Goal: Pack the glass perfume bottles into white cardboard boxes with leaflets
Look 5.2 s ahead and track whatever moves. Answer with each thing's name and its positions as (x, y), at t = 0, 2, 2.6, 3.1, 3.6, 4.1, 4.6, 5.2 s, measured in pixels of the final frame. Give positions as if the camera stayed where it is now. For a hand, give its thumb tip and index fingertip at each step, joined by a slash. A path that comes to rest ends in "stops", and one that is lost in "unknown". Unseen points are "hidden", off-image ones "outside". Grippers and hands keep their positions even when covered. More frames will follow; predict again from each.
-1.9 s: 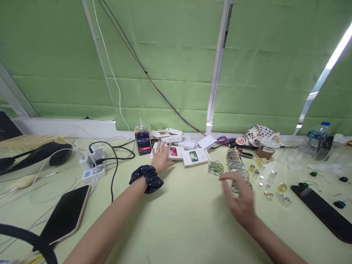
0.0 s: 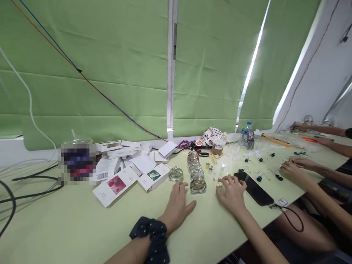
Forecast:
round glass perfume bottle: (198, 187) (194, 193) (197, 194) (196, 196) (195, 200) (193, 198) (196, 199) (195, 202)
clear perfume bottle cap: (221, 183) (199, 184) (222, 185) (198, 185) (198, 188) (196, 187) (198, 189) (197, 191)
folded white paper insert: (144, 163) (144, 163) (144, 163) (144, 163) (144, 163) (141, 162) (136, 162) (116, 235)
left hand: (192, 201)/(190, 186) (200, 198)/(197, 191) (201, 201)/(199, 193) (202, 202)/(202, 195) (178, 196)/(183, 185) unknown
right hand: (220, 185)/(218, 182) (197, 188)/(197, 176) (220, 182)/(222, 179) (196, 186)/(194, 183) (197, 190)/(196, 180) (195, 203)/(195, 185) (196, 202)/(198, 184) (138, 263)/(138, 225)

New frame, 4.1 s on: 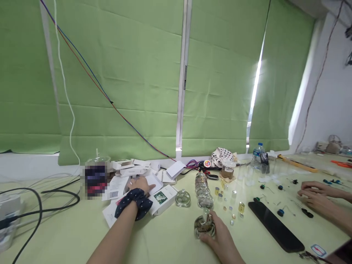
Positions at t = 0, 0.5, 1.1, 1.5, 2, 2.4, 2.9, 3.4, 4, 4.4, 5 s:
white perfume box with green picture: (162, 199) (162, 199) (162, 199) (162, 199) (162, 199) (166, 199) (144, 204) (140, 231) (142, 236) (144, 240) (144, 245)
folded white paper insert: (153, 182) (150, 181) (130, 255) (135, 238) (142, 256) (152, 249) (159, 237) outside stops
right hand: (206, 235)/(206, 211) (206, 233)/(209, 211) outside/(146, 252) (146, 260)/(150, 246) (152, 239)/(155, 231) (158, 233)/(162, 229) (170, 222)/(174, 209) (158, 222)/(155, 211) (154, 225)/(160, 226) (152, 228)/(165, 225) (150, 234)/(165, 226)

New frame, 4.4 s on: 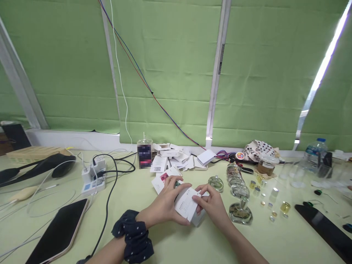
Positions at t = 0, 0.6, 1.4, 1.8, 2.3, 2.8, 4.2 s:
white perfume box with green picture: (186, 203) (187, 206) (186, 185) (182, 209) (181, 204) (190, 220) (167, 208)
folded white paper insert: (199, 218) (199, 218) (199, 218) (199, 218) (199, 218) (199, 218) (190, 212)
left hand: (187, 228)/(192, 186) (184, 230)/(192, 189) (195, 201)/(181, 173) (179, 225)/(191, 199) (174, 215)/(182, 193) (179, 236)/(180, 213) (156, 210)/(165, 185)
right hand: (194, 196)/(202, 196) (192, 200)/(202, 197) (182, 211)/(192, 201) (195, 207)/(190, 197) (193, 200)/(192, 191) (231, 208)/(243, 192) (200, 224)/(196, 198)

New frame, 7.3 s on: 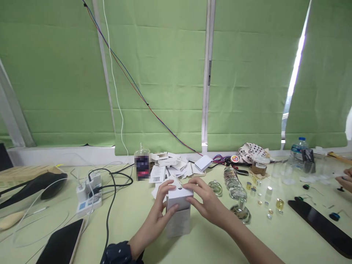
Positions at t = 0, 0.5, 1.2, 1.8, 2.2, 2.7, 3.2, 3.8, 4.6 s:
white perfume box with green picture: (179, 221) (180, 222) (179, 219) (180, 227) (179, 228) (179, 228) (180, 223) stops
round glass perfume bottle: (241, 214) (241, 214) (239, 214) (183, 200) (179, 208) (176, 212) hidden hidden hidden
clear perfume bottle cap: (242, 203) (242, 203) (240, 203) (193, 186) (180, 197) (180, 205) hidden hidden hidden
folded white paper insert: (180, 198) (177, 205) (182, 206) (179, 216) (176, 217) (176, 220) (180, 209) hidden hidden
left hand: (175, 202)/(176, 188) (179, 208)/(179, 203) (175, 209)/(178, 212) (176, 215)/(181, 215) (177, 215)/(167, 218) (178, 216)/(172, 211) (174, 207)/(175, 209) (176, 214)/(182, 204) (174, 213)/(170, 214)
right hand: (189, 198)/(182, 189) (188, 201)/(185, 207) (240, 216)/(234, 198) (183, 200)/(188, 178) (183, 213)/(171, 192) (180, 213)/(171, 193) (187, 202)/(181, 199) (186, 204)/(191, 195) (186, 208)/(186, 205)

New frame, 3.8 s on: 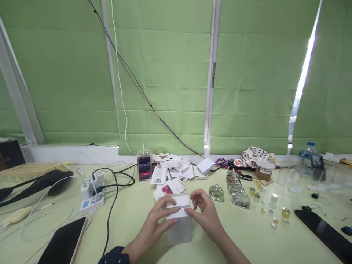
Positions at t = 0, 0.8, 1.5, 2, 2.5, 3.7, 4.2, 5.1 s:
white perfume box with pink picture: (168, 190) (168, 190) (168, 190) (168, 190) (168, 190) (169, 191) (169, 192) (182, 211)
white perfume box with green picture: (179, 226) (178, 226) (179, 227) (179, 226) (179, 226) (140, 216) (133, 196) (133, 196)
left hand: (176, 217)/(182, 208) (174, 217)/(170, 217) (175, 218)/(175, 219) (174, 220)/(177, 220) (176, 231)/(175, 227) (138, 218)/(145, 203) (169, 209)/(171, 185) (180, 232)/(184, 198)
right hand: (186, 208)/(192, 198) (187, 213)/(186, 209) (186, 218)/(188, 216) (188, 219)/(189, 218) (188, 222)/(190, 221) (180, 213)/(177, 196) (180, 193)/(179, 189) (191, 212)/(192, 206)

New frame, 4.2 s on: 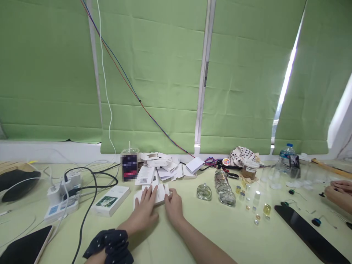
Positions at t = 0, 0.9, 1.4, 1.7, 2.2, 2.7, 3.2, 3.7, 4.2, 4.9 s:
white perfume box with pink picture: (155, 194) (166, 215) (169, 224) (169, 226) (175, 199) (172, 211) (175, 210) (170, 208) (168, 212) (166, 223)
folded white paper insert: (195, 165) (195, 165) (195, 165) (195, 165) (195, 165) (195, 165) (195, 165) hidden hidden (171, 185)
left hand: (153, 213)/(157, 187) (164, 238)/(170, 200) (164, 253)/(173, 211) (166, 254)/(177, 210) (178, 218)/(167, 189) (172, 215)/(170, 198) (169, 216)/(170, 202) (167, 211)/(161, 201) (167, 210)/(168, 206) (160, 199)/(164, 193)
right hand: (167, 195)/(166, 191) (176, 215)/(179, 209) (178, 222)/(182, 213) (178, 225)/(179, 210) (175, 219)/(184, 209) (180, 213)/(178, 203) (180, 215)/(181, 196) unknown

